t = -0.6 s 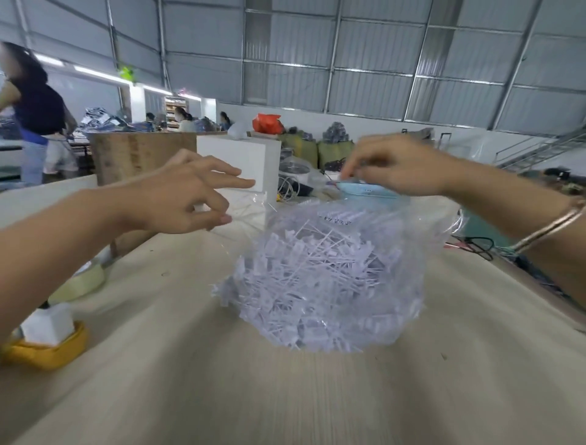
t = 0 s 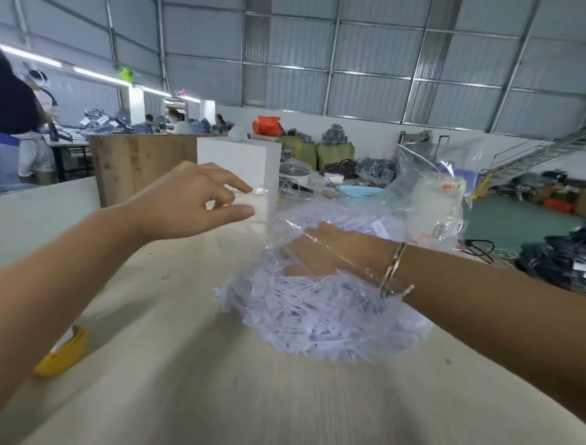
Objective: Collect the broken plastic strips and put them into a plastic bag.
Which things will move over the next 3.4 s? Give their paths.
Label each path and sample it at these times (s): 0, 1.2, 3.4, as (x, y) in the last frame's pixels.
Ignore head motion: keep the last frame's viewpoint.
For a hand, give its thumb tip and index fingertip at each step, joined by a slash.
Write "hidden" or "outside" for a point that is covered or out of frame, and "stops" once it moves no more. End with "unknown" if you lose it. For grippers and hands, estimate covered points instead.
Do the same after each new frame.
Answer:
clear plastic bag of white plastic strips: (325, 286) (330, 278) (256, 262)
left hand: (252, 208)/(222, 220) (237, 171)/(229, 186) (207, 196)/(209, 217)
right hand: (291, 265)/(292, 255) (341, 222)/(344, 254) (339, 218)/(331, 221)

